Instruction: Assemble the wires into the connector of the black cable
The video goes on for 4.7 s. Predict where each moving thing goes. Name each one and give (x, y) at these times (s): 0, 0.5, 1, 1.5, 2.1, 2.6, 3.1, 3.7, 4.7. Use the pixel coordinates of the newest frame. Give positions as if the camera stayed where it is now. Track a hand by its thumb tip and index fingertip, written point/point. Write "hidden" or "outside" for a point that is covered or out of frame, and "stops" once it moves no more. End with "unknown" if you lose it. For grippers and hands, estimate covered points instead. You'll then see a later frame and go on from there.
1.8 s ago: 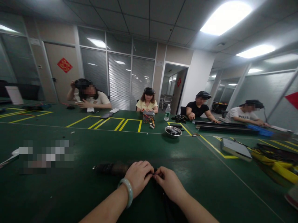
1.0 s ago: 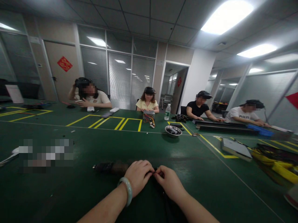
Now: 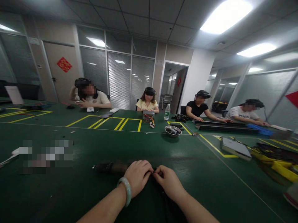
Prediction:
left hand: (149, 172)/(152, 173) (148, 174)/(152, 172) (148, 174)/(153, 171) (147, 174)/(152, 171) (148, 174)/(152, 172) (149, 173)/(153, 170) (148, 174)/(152, 170) (148, 174)/(152, 173) (144, 172)/(153, 159)
right hand: (156, 174)/(156, 176) (156, 174)/(156, 176) (156, 175)/(156, 176) (156, 174)/(156, 176) (156, 174)/(156, 176) (156, 174)/(156, 176) (155, 174)/(156, 176) (154, 176)/(155, 176) (155, 167)/(152, 166)

